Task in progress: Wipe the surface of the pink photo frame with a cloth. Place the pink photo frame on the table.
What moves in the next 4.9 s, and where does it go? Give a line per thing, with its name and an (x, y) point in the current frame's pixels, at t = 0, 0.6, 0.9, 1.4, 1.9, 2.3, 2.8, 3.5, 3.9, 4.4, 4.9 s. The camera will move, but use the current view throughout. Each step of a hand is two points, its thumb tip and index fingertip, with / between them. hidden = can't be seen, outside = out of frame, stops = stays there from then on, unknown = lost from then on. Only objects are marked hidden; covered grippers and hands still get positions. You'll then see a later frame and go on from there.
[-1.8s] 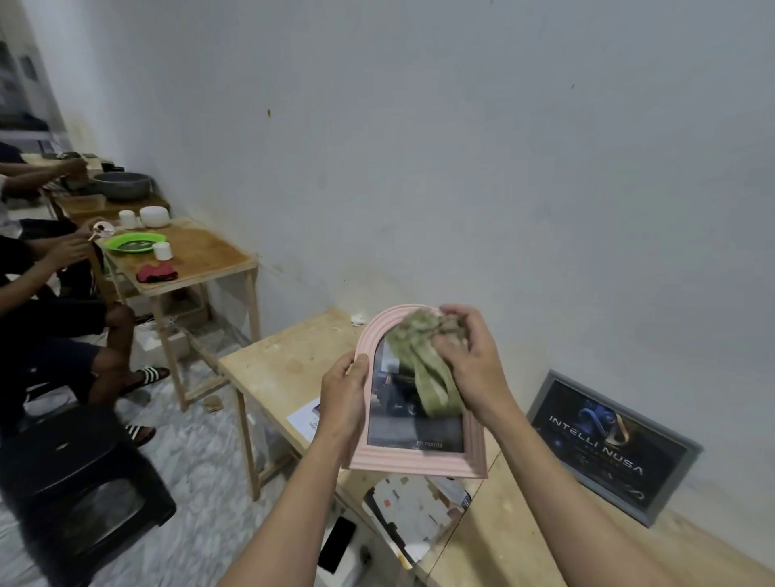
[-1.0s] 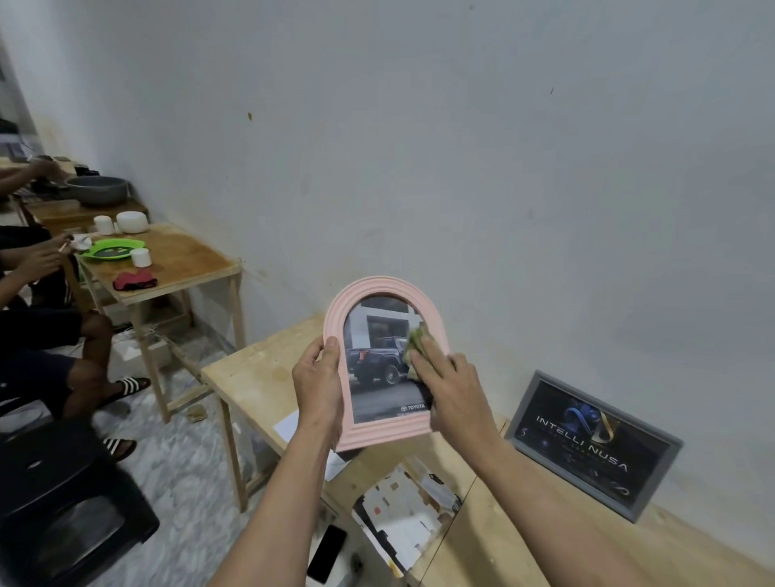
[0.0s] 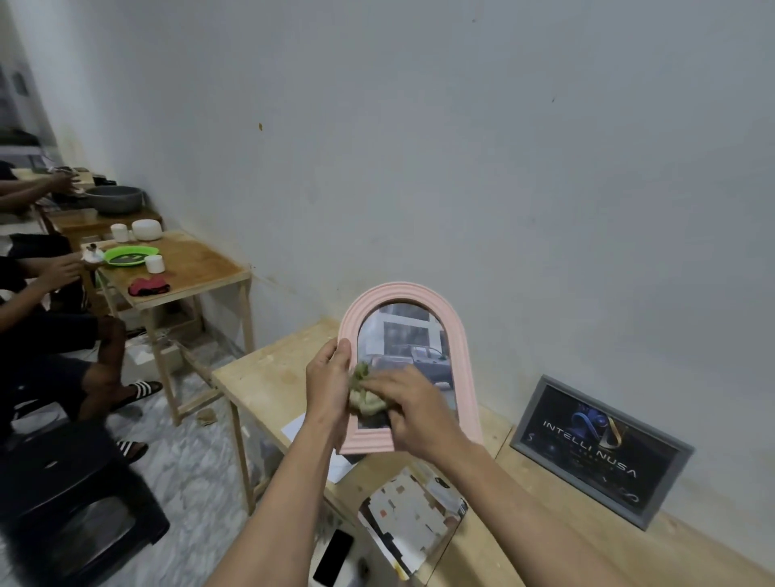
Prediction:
pink arched photo frame: (406, 368) (416, 389) (407, 377) (405, 387) (421, 389) (422, 390) (425, 393) (524, 431) (668, 485) outside (749, 536)
green cloth: (366, 393) (455, 329) (372, 402) (392, 351) (424, 429) (470, 388) (463, 403) (467, 406) stops
left hand: (347, 342)/(362, 342) (361, 347)/(375, 347) (353, 343)/(366, 347) (355, 354)/(363, 351) (385, 358)/(385, 358) (396, 360)/(398, 365) (398, 364)/(402, 368) (481, 401)/(484, 404) (615, 442)/(614, 449) (732, 498)/(734, 499) (714, 498)/(708, 500)
right hand: (394, 408)/(362, 381) (477, 343)/(456, 310) (393, 423)/(367, 381) (424, 376)/(391, 337) (443, 431)/(424, 401) (486, 390)/(474, 376) (469, 397)/(462, 391) (576, 443)/(570, 437) (757, 523)/(746, 515) outside outside

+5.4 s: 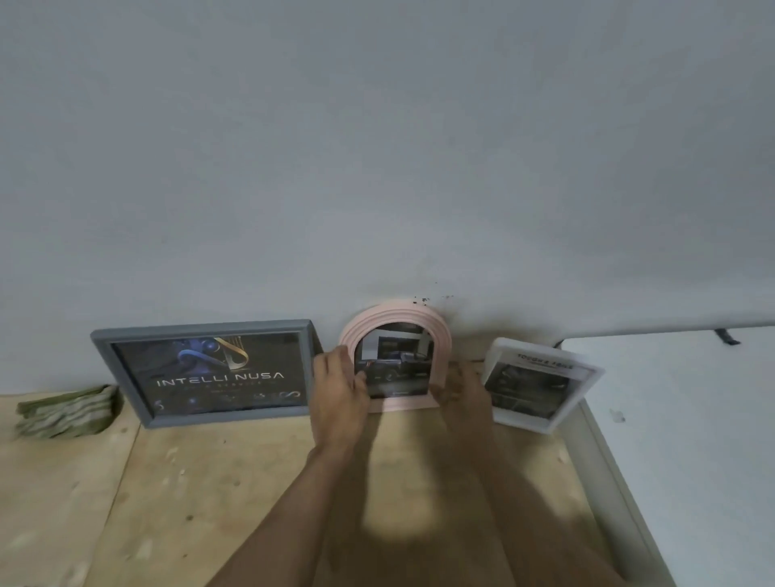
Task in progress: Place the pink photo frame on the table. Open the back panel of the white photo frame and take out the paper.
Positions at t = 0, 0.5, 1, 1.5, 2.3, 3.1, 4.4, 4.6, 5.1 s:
white photo frame: (535, 386) (535, 386) (520, 398) (388, 521) outside outside outside outside outside
brown back panel with stand: hidden hidden hidden (378, 553) outside outside outside outside outside
dark printed paper with white patch: (532, 389) (532, 389) (520, 401) hidden hidden hidden hidden hidden hidden
left hand: (359, 370)/(348, 351) (493, 359)/(481, 342) (492, 370)/(496, 378) (322, 514)/(332, 525) outside outside outside outside outside
right hand: (431, 383)/(442, 362) (592, 401)/(628, 385) (579, 415)/(580, 406) outside/(366, 584) outside outside outside outside outside

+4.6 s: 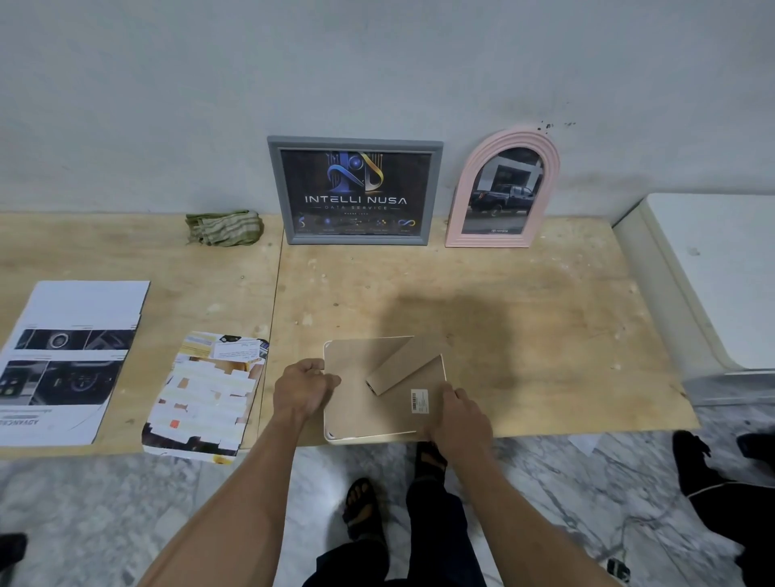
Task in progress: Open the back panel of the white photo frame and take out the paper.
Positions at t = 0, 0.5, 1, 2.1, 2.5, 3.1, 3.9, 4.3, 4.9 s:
white photo frame: (384, 389) (386, 389) (419, 381) (380, 391) stops
brown back panel with stand: (384, 389) (372, 390) (334, 392) (572, 385) (574, 383) (583, 382) stops
dark printed paper with white patch: hidden hidden (416, 384) (416, 384) (416, 384) (390, 383) (383, 383) (378, 373) (161, 364)
left hand: (339, 382)/(330, 379) (324, 385)/(325, 381) (277, 388)/(281, 387) (529, 370)/(517, 381) (516, 358)/(519, 360) (346, 376)/(327, 368) (343, 380)/(333, 362) (335, 375)/(325, 364) (113, 414)/(104, 423)
right hand: (426, 423)/(444, 387) (425, 425)/(447, 383) (421, 424)/(435, 379) (653, 402)/(648, 394) (648, 391)/(642, 378) (438, 387)/(442, 375) (429, 393)/(441, 371) (434, 364)/(435, 352) (222, 321)/(225, 327)

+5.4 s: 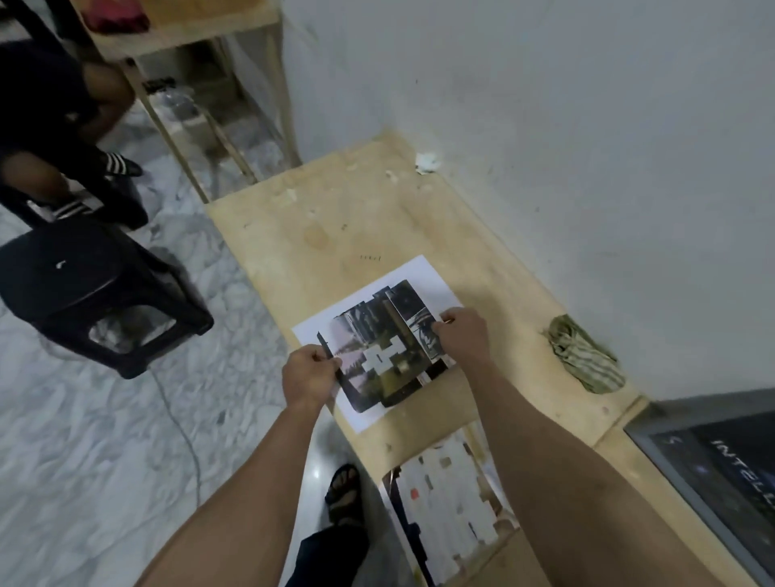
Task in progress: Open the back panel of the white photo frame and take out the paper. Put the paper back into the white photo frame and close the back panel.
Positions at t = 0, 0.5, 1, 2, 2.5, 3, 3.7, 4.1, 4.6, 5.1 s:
car photo with white patchy back: (451, 502) (451, 502) (456, 509) outside outside outside outside outside stops
left hand: (338, 361)/(331, 370) (356, 437)/(351, 447) (414, 533)/(407, 544) outside outside outside outside outside outside outside
right hand: (438, 328)/(446, 327) (489, 404)/(490, 394) (499, 502)/(516, 504) outside outside outside outside outside outside outside

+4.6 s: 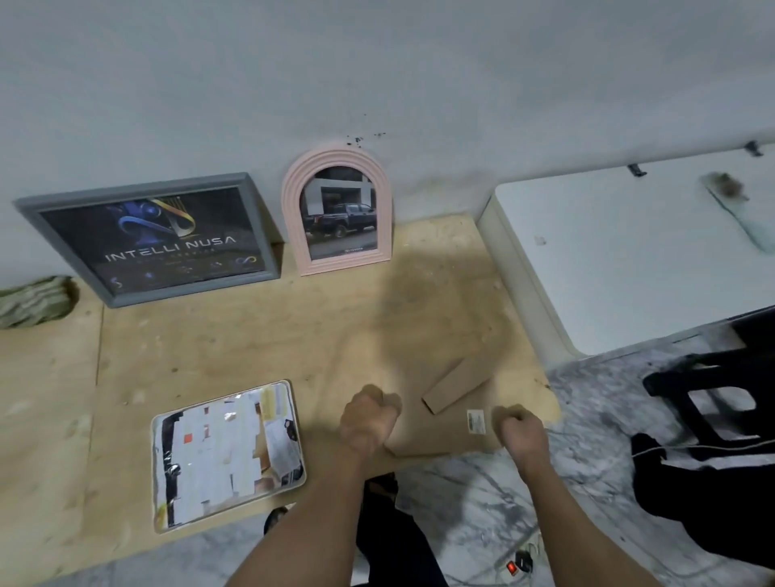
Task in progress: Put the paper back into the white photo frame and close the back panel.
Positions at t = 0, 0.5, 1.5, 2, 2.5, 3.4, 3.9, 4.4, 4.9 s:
white photo frame: (228, 454) (228, 454) (236, 450) (222, 411) (221, 410) (182, 439) (171, 443) (173, 446) (203, 442)
brown back panel with stand: (438, 399) (263, 436) (225, 456) (203, 421) (198, 424) (151, 460) (138, 468) (139, 473) (175, 471)
left hand: (391, 396)/(384, 400) (186, 467)/(197, 462) (152, 496)/(155, 482) (136, 466)/(138, 440) (123, 467)/(133, 444) (53, 436)/(76, 427) (38, 430)/(62, 418) (36, 426)/(53, 424) (83, 418)/(72, 414)
right hand: (501, 416)/(497, 424) (336, 443)/(332, 450) (292, 451)/(296, 456) (246, 440)/(250, 421) (256, 396)/(252, 401) (217, 407)/(196, 401) (191, 413)/(172, 408) (195, 405)/(164, 417) (234, 402)/(207, 409)

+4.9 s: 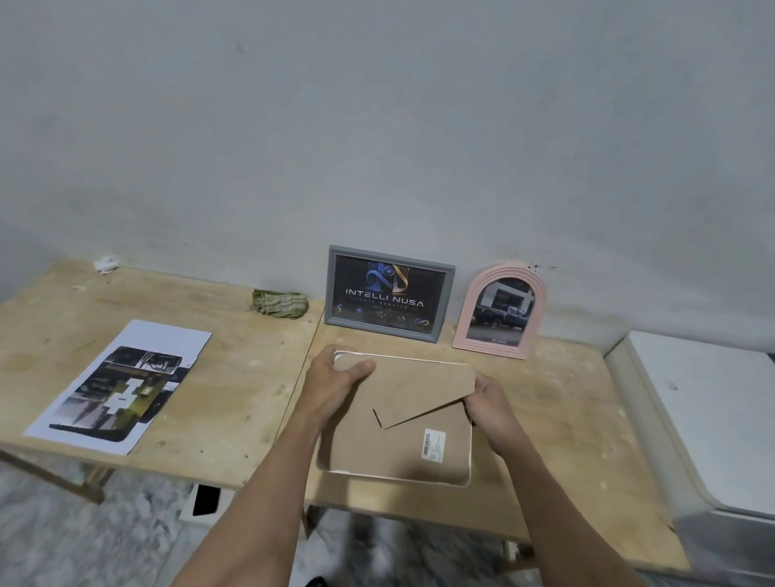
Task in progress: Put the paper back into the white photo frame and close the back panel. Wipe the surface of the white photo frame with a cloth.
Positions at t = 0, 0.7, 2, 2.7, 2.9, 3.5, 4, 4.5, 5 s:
green cloth: (280, 304) (280, 304) (280, 304) (286, 295) (300, 300) (299, 295) (279, 251) (234, 330) (161, 357)
white photo frame: (397, 418) (378, 383) (195, 312) (212, 318) (232, 338) (262, 349) (252, 315) (201, 301) (156, 284)
car photo with white patchy back: hidden hidden (195, 312) (212, 318) (232, 338) (262, 349) (252, 315) (201, 301) (156, 281)
left hand: (369, 360)/(358, 357) (370, 362)/(373, 385) (154, 314)/(163, 314) (179, 320)/(184, 319) (201, 337)/(206, 332) (223, 350)/(233, 347) (201, 294)/(215, 301) (139, 280)/(157, 284) (93, 258)/(100, 270)
right hand: (455, 383)/(439, 381) (411, 406)/(404, 399) (256, 296)/(260, 309) (288, 291)/(284, 296) (306, 298)/(295, 291) (305, 299)/(294, 280) (293, 263)/(278, 235) (259, 331)/(220, 303) (195, 362)/(137, 349)

